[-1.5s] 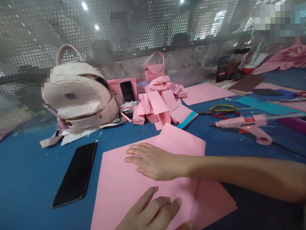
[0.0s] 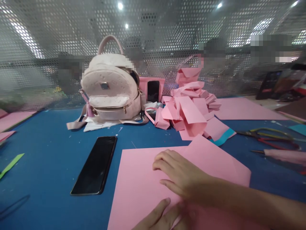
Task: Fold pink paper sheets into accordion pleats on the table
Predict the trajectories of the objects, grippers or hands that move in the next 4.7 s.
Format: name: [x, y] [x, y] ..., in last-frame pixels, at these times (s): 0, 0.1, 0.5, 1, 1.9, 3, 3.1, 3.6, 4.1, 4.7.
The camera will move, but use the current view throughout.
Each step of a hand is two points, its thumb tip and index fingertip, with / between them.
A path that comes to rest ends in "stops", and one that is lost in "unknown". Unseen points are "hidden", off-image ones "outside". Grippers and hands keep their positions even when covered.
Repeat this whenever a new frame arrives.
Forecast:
creased pink paper sheet: [201, 188] [202, 189] [221, 203] outside [247, 208] [216, 228] [210, 224] [191, 208] [193, 205] [191, 199]
right hand: [160, 181]/[154, 172] [161, 189]/[160, 175] [174, 190]/[180, 190] [173, 177]/[172, 180] [201, 132]/[201, 141] [159, 207]/[162, 207] [152, 209]/[155, 208] [144, 194]/[150, 193] [146, 191]/[151, 190] [144, 186]/[149, 189]

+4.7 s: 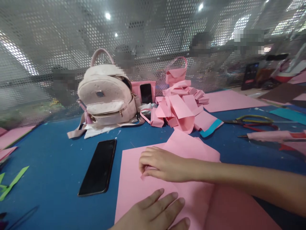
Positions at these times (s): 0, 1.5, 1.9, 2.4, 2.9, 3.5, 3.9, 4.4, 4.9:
creased pink paper sheet: [181, 179] [181, 179] [181, 178] [183, 176] [185, 179] [184, 180] [188, 186] [192, 200] [193, 205]
left hand: [179, 227]/[188, 219] outside/[188, 222] [169, 215]/[180, 201] [165, 218]/[180, 205] [163, 219]/[173, 198] [165, 220]/[176, 202] outside/[183, 224] outside outside
right hand: [142, 175]/[146, 176] [143, 175]/[145, 175] [143, 174]/[144, 175] [169, 198]/[167, 206] outside outside outside outside outside

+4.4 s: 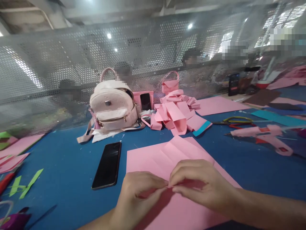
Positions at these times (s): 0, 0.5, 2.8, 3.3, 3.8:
creased pink paper sheet: [178, 165] [179, 167] [174, 177] [182, 187] [187, 188]
right hand: [173, 187]/[171, 189] [178, 192]/[175, 195] [229, 194]/[207, 170] [218, 164]/[203, 153] [191, 156]/[182, 146]

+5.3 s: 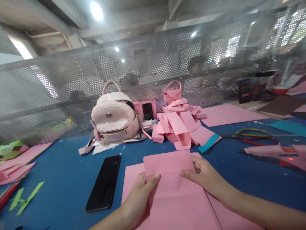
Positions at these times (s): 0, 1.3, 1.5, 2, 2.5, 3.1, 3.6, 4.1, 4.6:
creased pink paper sheet: [177, 195] [180, 200] [180, 200] [180, 201] [180, 201] [180, 201] [181, 201] [179, 196] [181, 189]
left hand: [162, 173]/[170, 167] [160, 172]/[168, 165] [159, 169]/[168, 165] [159, 170]/[167, 164] [160, 171]/[167, 166] [159, 171]/[169, 167] [160, 172]/[169, 172] [164, 172]/[149, 189] [162, 171]/[149, 183]
right hand: [178, 173]/[173, 161] [178, 173]/[173, 163] [177, 173]/[173, 163] [177, 173]/[173, 164] [177, 174]/[173, 165] [177, 176]/[173, 166] [177, 175]/[172, 165] [181, 168]/[181, 163] [184, 157]/[190, 161]

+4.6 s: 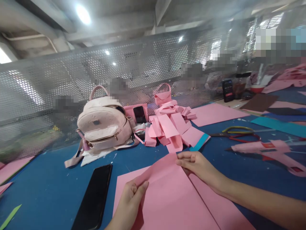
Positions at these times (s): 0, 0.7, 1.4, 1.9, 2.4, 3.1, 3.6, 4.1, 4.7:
creased pink paper sheet: [171, 199] [171, 199] [172, 205] [168, 205] [165, 200] [163, 197] [160, 189] [158, 189] [153, 185]
left hand: [151, 181]/[138, 196] [155, 180]/[148, 197] [154, 184]/[151, 194] [148, 180]/[133, 195] [143, 176]/[129, 192] [140, 176]/[126, 191] [136, 171]/[122, 187] [134, 166]/[117, 183] [135, 167]/[115, 183]
right hand: [174, 163]/[180, 166] [174, 160]/[181, 164] [175, 159]/[181, 164] [174, 160]/[183, 166] [172, 167]/[190, 171] [172, 171]/[194, 173] [172, 173]/[193, 175] [172, 171]/[192, 176] [172, 168]/[188, 176]

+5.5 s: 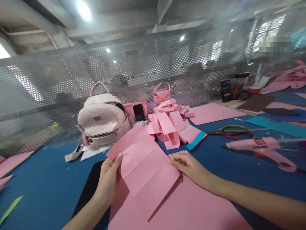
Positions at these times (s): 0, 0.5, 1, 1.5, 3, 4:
creased pink paper sheet: [143, 167] [142, 166] [140, 165] [165, 193] outside [191, 203]
left hand: [127, 154]/[113, 169] [124, 152]/[116, 164] [125, 152]/[114, 167] [145, 172]/[133, 188] [163, 190]/[145, 208] [135, 200]/[131, 202]
right hand: [168, 159]/[182, 168] [167, 159]/[182, 170] [167, 164]/[180, 174] unknown

